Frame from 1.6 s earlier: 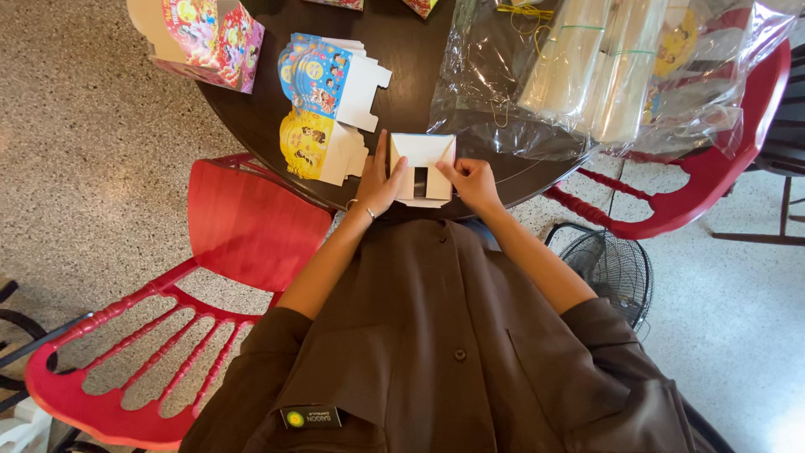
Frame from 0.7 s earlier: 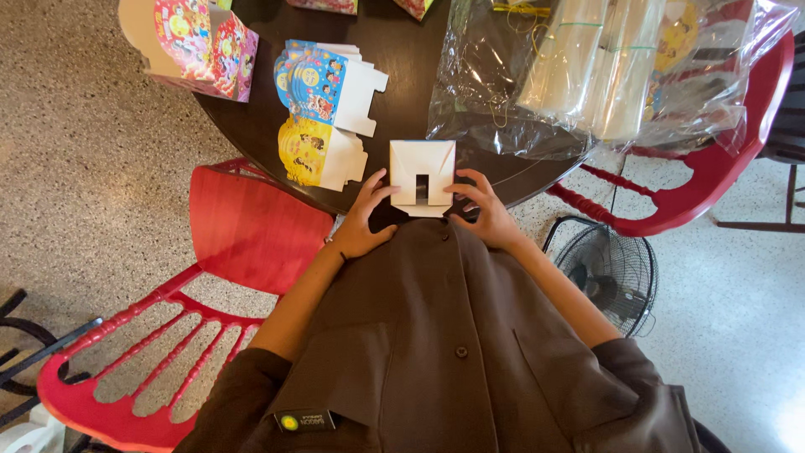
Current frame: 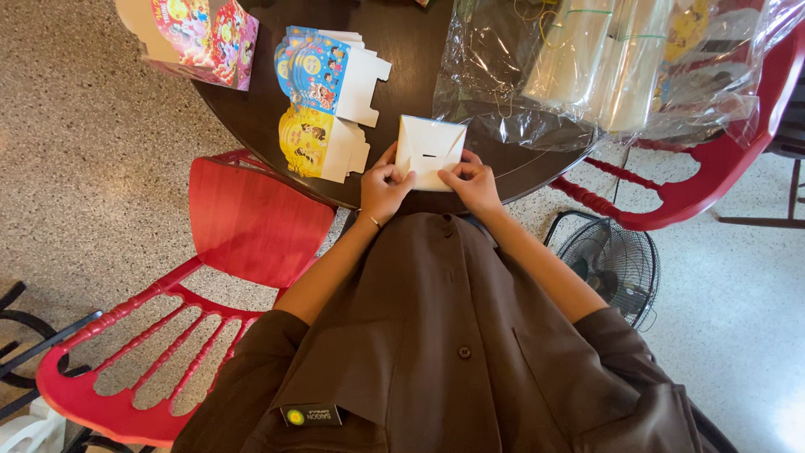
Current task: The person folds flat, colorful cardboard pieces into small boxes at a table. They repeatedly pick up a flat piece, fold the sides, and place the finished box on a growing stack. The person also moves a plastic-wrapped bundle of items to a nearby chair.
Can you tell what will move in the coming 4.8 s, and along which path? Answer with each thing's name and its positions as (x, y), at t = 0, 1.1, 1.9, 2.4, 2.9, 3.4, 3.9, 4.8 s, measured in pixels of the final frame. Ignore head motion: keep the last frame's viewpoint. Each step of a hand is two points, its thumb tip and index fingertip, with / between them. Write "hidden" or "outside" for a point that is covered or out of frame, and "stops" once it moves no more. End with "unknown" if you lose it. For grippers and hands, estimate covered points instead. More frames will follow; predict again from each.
colorful cardboard gift box: (429, 154) (425, 162) (426, 158) (418, 146) (367, 134) outside outside hidden
colorful cardboard gift box: (328, 107) (328, 107) (328, 107) (328, 107) (328, 107) (328, 107) (328, 107) (312, 108)
left hand: (412, 175)/(395, 187) (407, 172)/(378, 143) (404, 173)/(388, 146) (397, 160)/(378, 136) (338, 150)/(327, 122) (208, 98)/(197, 68) (203, 91)/(198, 67) (328, 162)/(271, 129)
right hand: (443, 174)/(451, 183) (447, 172)/(471, 134) (445, 168)/(463, 136) (442, 154)/(457, 118) (407, 127)/(394, 104) outside outside (361, 171)/(354, 156)

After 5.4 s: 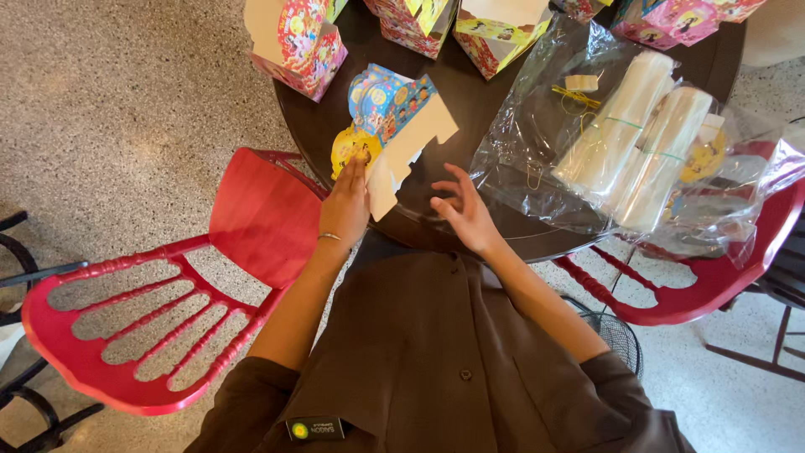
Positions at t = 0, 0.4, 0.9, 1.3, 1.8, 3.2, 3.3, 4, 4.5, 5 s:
colorful cardboard gift box: (396, 145) (457, 161) (468, 216) (449, 248) (461, 226) (452, 211) (452, 211) (450, 197) (446, 196) (444, 196)
left hand: (365, 189)/(358, 158) (410, 196)/(406, 166) (456, 209)/(443, 156) (410, 252)/(436, 233) (424, 214)/(425, 194) (444, 187)/(445, 176) (437, 184)/(441, 162) (426, 197)/(416, 167) (432, 202)/(419, 152) (439, 199)/(414, 152)
right hand: (435, 199)/(447, 165) (448, 206)/(457, 177) (494, 244)/(496, 197) (501, 261)/(491, 236) (502, 252)/(508, 237) (460, 191)/(463, 177) (472, 186)/(476, 173) (488, 210)/(483, 221) (466, 204)/(481, 207) (460, 202)/(481, 203)

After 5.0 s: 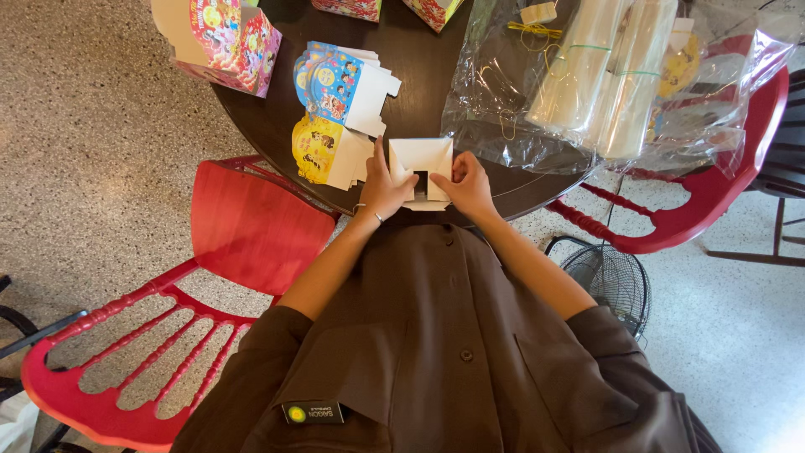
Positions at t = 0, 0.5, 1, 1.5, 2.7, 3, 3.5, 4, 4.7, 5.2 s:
colorful cardboard gift box: (420, 172) (420, 169) (423, 172) (420, 171) (425, 171) (423, 173) (429, 170) (429, 167) (417, 156) (325, 37)
left hand: (413, 177)/(377, 135) (410, 170)/(379, 137) (400, 160)/(380, 133) (398, 150)/(390, 127) (414, 186)/(402, 193) (413, 179)/(389, 154) (422, 188)/(397, 156) (413, 181)/(392, 150) (397, 176)/(381, 150) (283, 102)/(271, 77)
right hand: (435, 176)/(456, 172) (438, 172)/(454, 171) (449, 165)/(458, 175) (445, 157)/(457, 170) (444, 186)/(454, 195) (440, 179)/(455, 190) (447, 178)/(465, 155) (446, 179)/(464, 148) (458, 158)/(456, 133) (352, 58)/(345, 36)

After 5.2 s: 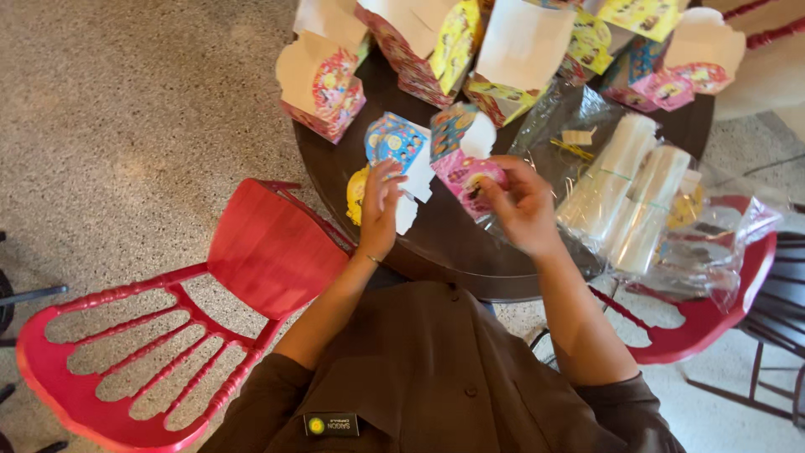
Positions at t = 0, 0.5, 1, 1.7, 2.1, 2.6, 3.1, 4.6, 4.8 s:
colorful cardboard gift box: (467, 160) outside outside hidden hidden hidden hidden hidden hidden
colorful cardboard gift box: (399, 166) (399, 166) (399, 166) (421, 186) (409, 183) (389, 172) (460, 247) (476, 271) (477, 279)
left hand: (395, 188)/(389, 164) (356, 125)/(330, 96) (340, 109)/(321, 86) (415, 235)/(393, 191) (407, 217)/(389, 181) (385, 207)/(384, 168) (456, 287)/(468, 236) (476, 281)/(479, 238) (476, 294)/(487, 268)
right hand: (484, 182)/(484, 164) (438, 30)/(424, 10) (423, 51)/(422, 16) (455, 232)/(453, 225) (522, 244)/(519, 238) (506, 263)/(507, 247) (505, 264)/(521, 217) (521, 289)/(533, 263) (524, 294)/(521, 275)

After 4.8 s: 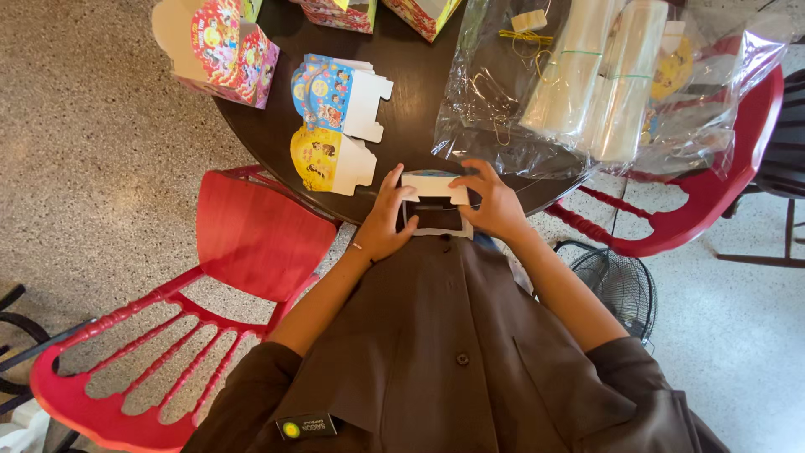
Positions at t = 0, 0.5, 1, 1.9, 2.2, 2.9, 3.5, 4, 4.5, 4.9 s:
colorful cardboard gift box: (435, 204) (434, 198) (439, 200) (435, 185) (437, 180) (436, 180) (437, 187) stops
left hand: (414, 219)/(416, 189) (408, 214)/(424, 185) (422, 171)/(422, 165) (418, 191)/(396, 157) (423, 184)/(395, 152) (419, 183)/(400, 150) (419, 188)/(401, 154) (414, 211)/(407, 174) (415, 195)/(417, 171) (413, 196)/(416, 173)
right hand: (462, 205)/(455, 186) (451, 195)/(456, 171) (453, 174)/(452, 168) (450, 197)/(473, 206) (456, 186)/(474, 203) (454, 183)/(472, 197) (465, 204)/(469, 184) (450, 223)/(457, 188) (456, 184)/(472, 187) (471, 183)/(477, 182)

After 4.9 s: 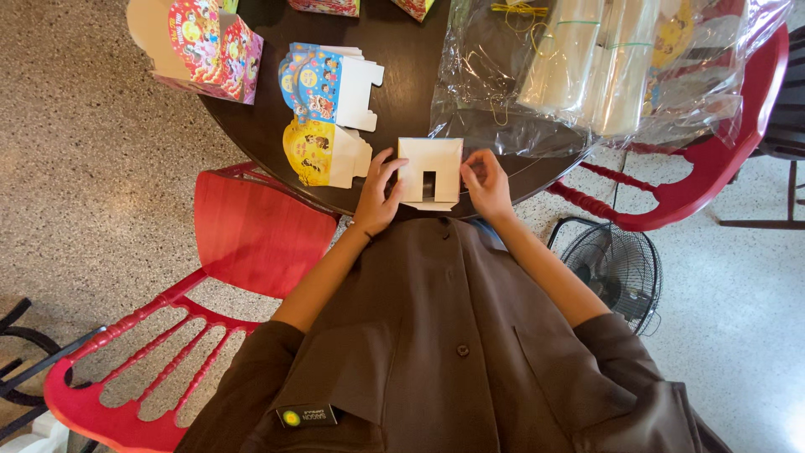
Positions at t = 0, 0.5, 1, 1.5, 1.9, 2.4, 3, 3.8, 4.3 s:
colorful cardboard gift box: (429, 171) (427, 163) (425, 173) (427, 168) (422, 169) (421, 171) (425, 119) (456, 13) outside
left hand: (405, 184)/(406, 160) (412, 184)/(402, 195) (414, 187)/(402, 180) (415, 189)/(381, 152) (411, 181)/(386, 151) (407, 181)/(386, 152) (411, 140)/(388, 109) (369, 138)/(373, 122) (335, 130)/(333, 109)
right hand: (462, 166)/(469, 163) (446, 177)/(448, 184) (441, 183)/(455, 191) (446, 184)/(465, 152) (439, 174)/(460, 145) (437, 179)/(456, 146) (467, 131)/(471, 100) (480, 69)/(482, 54) outside

